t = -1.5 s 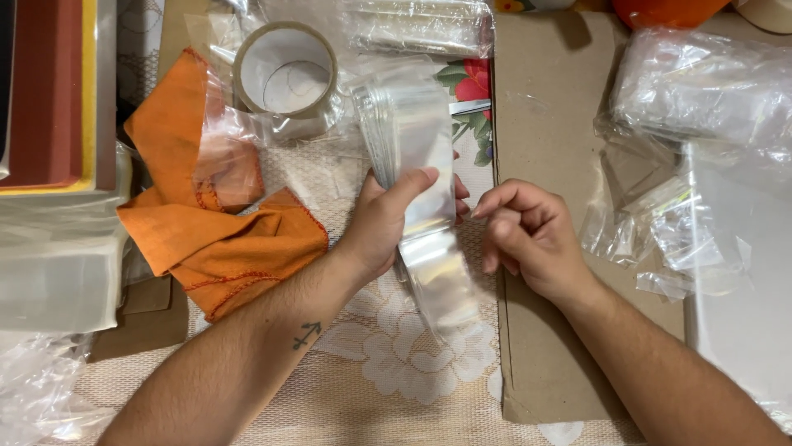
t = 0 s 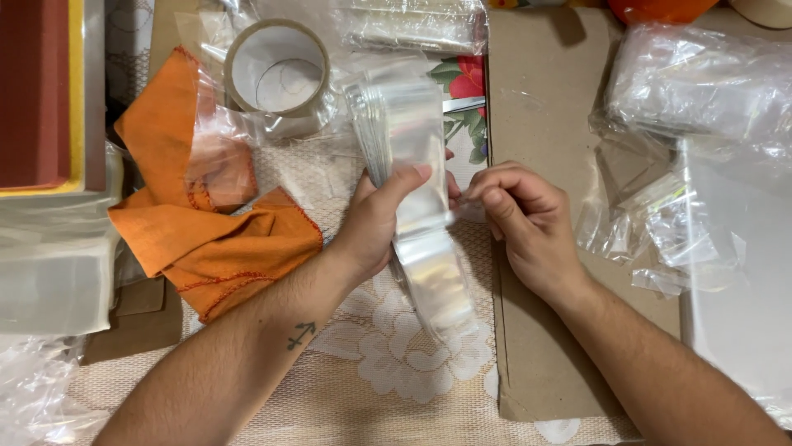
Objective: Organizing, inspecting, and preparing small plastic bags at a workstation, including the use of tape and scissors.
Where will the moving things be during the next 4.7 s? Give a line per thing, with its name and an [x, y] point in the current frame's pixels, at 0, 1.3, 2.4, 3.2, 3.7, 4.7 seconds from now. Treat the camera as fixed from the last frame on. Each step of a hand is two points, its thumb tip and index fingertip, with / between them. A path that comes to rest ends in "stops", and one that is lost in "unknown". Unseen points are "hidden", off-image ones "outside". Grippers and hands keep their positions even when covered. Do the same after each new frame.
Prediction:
left hand: [429, 169]/[446, 154] [460, 196]/[445, 156] [466, 202]/[453, 158] [440, 162]/[441, 147] [463, 176]/[453, 147] [430, 154]/[447, 153]
right hand: [489, 184]/[475, 196] [456, 177]/[465, 174] [457, 193]/[472, 183] [495, 187]/[482, 201] [448, 207]/[470, 176] [447, 273]/[446, 262]

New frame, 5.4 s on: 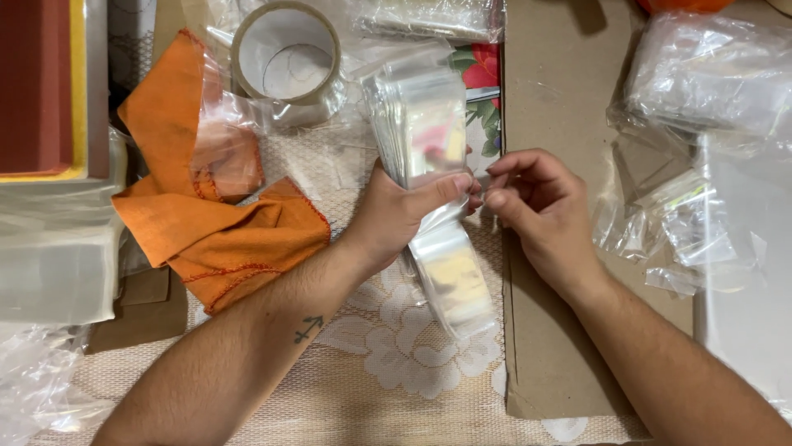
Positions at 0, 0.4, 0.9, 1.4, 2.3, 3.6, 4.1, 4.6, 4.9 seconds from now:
left hand: [466, 189]/[458, 159] [477, 187]/[467, 151] [437, 143]/[459, 151] [465, 172]/[458, 155] [457, 153]/[459, 137] [459, 163]/[454, 147] [472, 188]/[463, 155] [449, 154]/[461, 146] [444, 166]/[457, 152]
right hand: [483, 192]/[492, 167] [457, 214]/[476, 186] [446, 252]/[452, 243] [464, 193]/[472, 205] [487, 187]/[478, 188] [486, 182]/[487, 167] [473, 192]/[485, 171] [508, 171]/[497, 177] [481, 205]/[503, 176]

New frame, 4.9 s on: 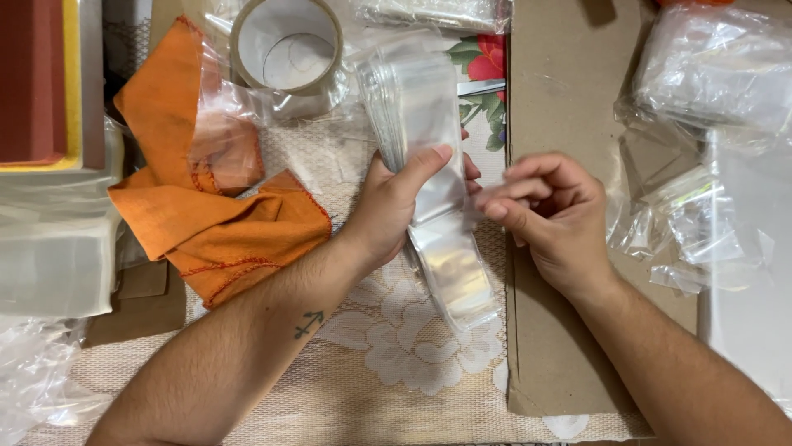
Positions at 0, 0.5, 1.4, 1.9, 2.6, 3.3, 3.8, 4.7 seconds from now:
left hand: [447, 159]/[460, 145] [477, 185]/[464, 152] [468, 169]/[458, 136] [475, 175]/[461, 139] [472, 187]/[461, 145] [481, 190]/[468, 145] [487, 192]/[469, 147] [471, 169]/[469, 143]
right hand: [484, 200]/[507, 171] [478, 176]/[491, 157] [503, 157]/[498, 169] [502, 162]/[491, 180] [508, 159]/[506, 168] [483, 163]/[489, 169] [491, 162]/[485, 161] [503, 162]/[496, 167]

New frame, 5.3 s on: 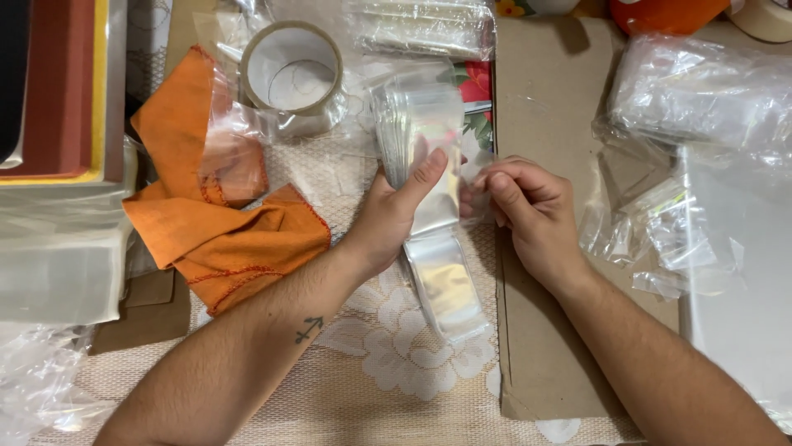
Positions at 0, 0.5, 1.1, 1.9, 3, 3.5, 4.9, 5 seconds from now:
left hand: [452, 154]/[450, 146] [460, 189]/[446, 150] [452, 166]/[451, 150] [451, 181]/[443, 153] [446, 180]/[439, 152] [436, 152]/[451, 151] [437, 163]/[451, 159] [457, 183]/[455, 160]
right hand: [494, 173]/[477, 186] [484, 175]/[484, 180] [495, 177]/[471, 185] [498, 178]/[496, 145] [501, 202]/[501, 229] [460, 198]/[467, 186] [549, 212]/[497, 269] [554, 175]/[502, 242]

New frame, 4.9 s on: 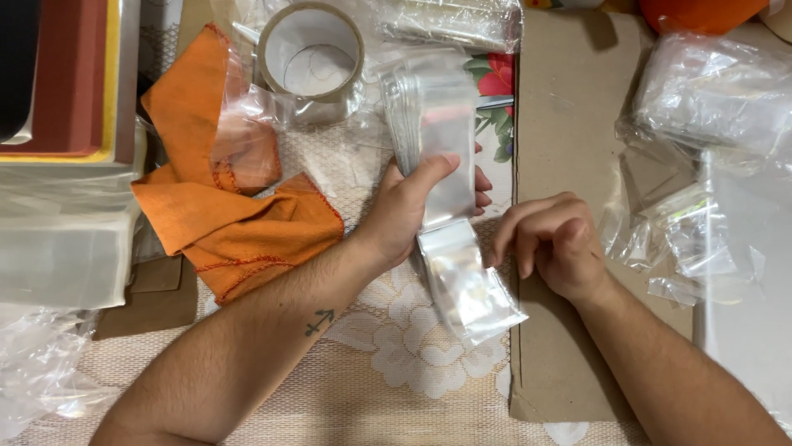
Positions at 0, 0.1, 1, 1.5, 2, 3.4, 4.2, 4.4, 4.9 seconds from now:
left hand: [461, 159]/[474, 155] [481, 181]/[477, 157] [486, 184]/[480, 155] [506, 202]/[485, 155] [480, 179]/[472, 158] [498, 196]/[485, 154] stops
right hand: [584, 216]/[518, 271] [586, 177]/[522, 243] [606, 170]/[512, 209] [504, 175]/[504, 186] [572, 162]/[512, 181] [489, 188]/[505, 175] [478, 186]/[497, 159] [502, 180]/[509, 170] [508, 178]/[540, 165]

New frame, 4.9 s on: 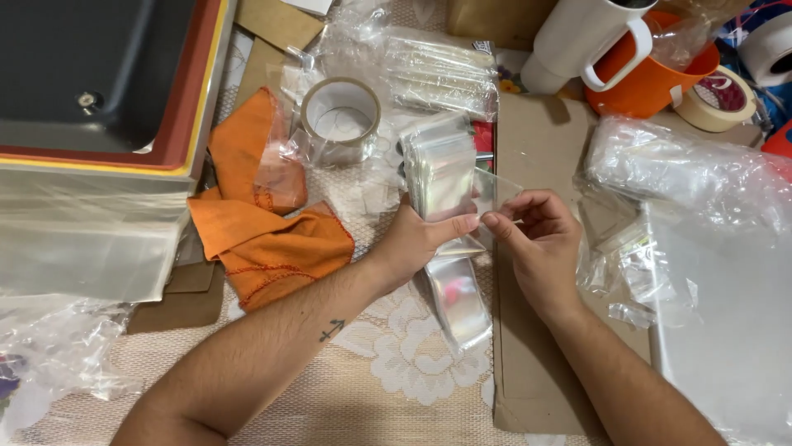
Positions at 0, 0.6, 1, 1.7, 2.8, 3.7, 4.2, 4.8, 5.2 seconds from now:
left hand: [485, 229]/[471, 193] [482, 229]/[469, 194] [470, 208]/[455, 181] [479, 223]/[468, 193] [481, 214]/[464, 195] [460, 203]/[457, 192] [477, 230]/[466, 199] [472, 218]/[457, 189] [465, 214]/[448, 190]
right hand: [488, 213]/[513, 204] [488, 214]/[510, 198] [489, 212]/[499, 215] [483, 221]/[488, 235] [498, 204]/[489, 223] [500, 227]/[492, 254] [472, 215]/[478, 214] [475, 212]/[486, 205] [491, 207]/[480, 227]

